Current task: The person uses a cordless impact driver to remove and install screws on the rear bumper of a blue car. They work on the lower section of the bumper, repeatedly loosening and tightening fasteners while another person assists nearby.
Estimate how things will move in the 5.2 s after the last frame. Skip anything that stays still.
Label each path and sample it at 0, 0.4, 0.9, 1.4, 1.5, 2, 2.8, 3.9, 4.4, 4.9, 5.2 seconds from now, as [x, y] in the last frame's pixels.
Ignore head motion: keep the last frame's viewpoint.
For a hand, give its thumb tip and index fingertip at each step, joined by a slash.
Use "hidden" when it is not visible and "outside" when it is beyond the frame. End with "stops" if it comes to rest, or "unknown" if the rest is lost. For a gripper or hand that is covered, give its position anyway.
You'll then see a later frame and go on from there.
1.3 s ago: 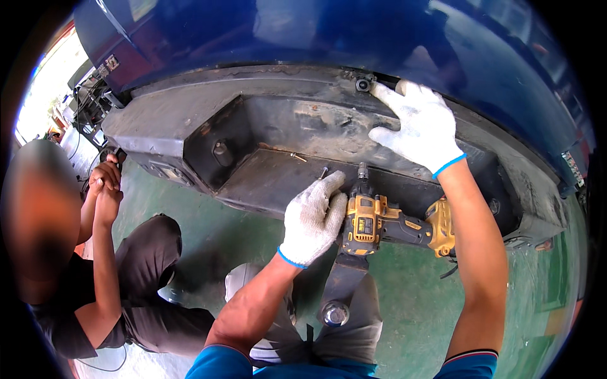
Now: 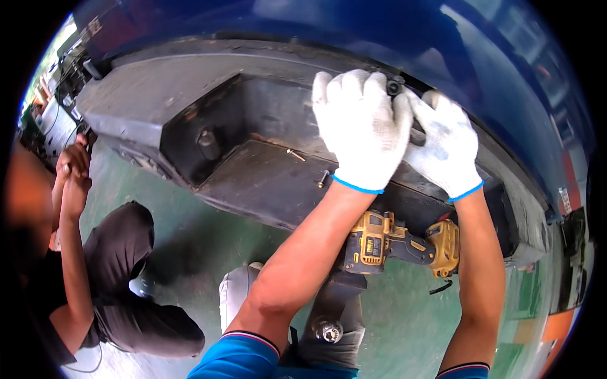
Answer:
left hand: [397, 94]/[382, 80] [393, 94]/[379, 81] [394, 100]/[378, 78] [395, 100]/[383, 84] [395, 100]/[383, 84] [397, 100]/[385, 87] [400, 105]/[383, 84] [392, 114]/[378, 89] [378, 119]/[379, 93] [388, 102]/[377, 76] [386, 94]/[372, 74]
right hand: [403, 134]/[404, 91] [395, 138]/[402, 92] [395, 138]/[401, 92] [400, 140]/[404, 93] [400, 140]/[404, 93] [402, 141]/[406, 94] [411, 133]/[413, 90] [407, 132]/[405, 87] [398, 138]/[399, 90] [389, 139]/[395, 89] [392, 135]/[397, 92]

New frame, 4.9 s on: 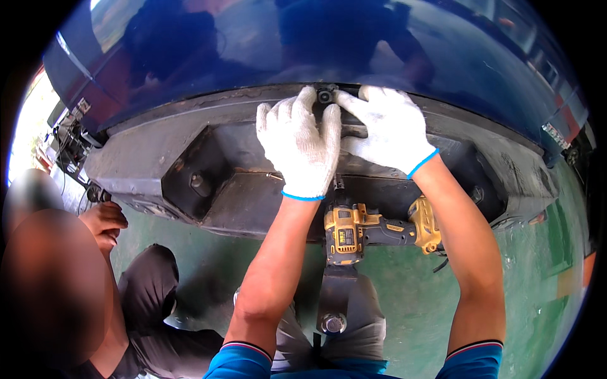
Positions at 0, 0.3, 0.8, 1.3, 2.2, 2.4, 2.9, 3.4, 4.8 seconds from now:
left hand: [331, 109]/[313, 91] [329, 102]/[311, 90] [328, 103]/[308, 91] [328, 104]/[303, 90] [321, 168]/[317, 161] [321, 167]/[319, 161] [322, 167]/[319, 161] [317, 165]/[316, 160] [324, 123]/[300, 103]
right hand: [348, 140]/[340, 94] [348, 136]/[341, 96] [357, 114]/[356, 108] [358, 114]/[356, 110] [369, 115]/[364, 109] [371, 114]/[364, 109] [369, 116]/[364, 110] [465, 132]/[463, 119] [509, 155]/[507, 148]

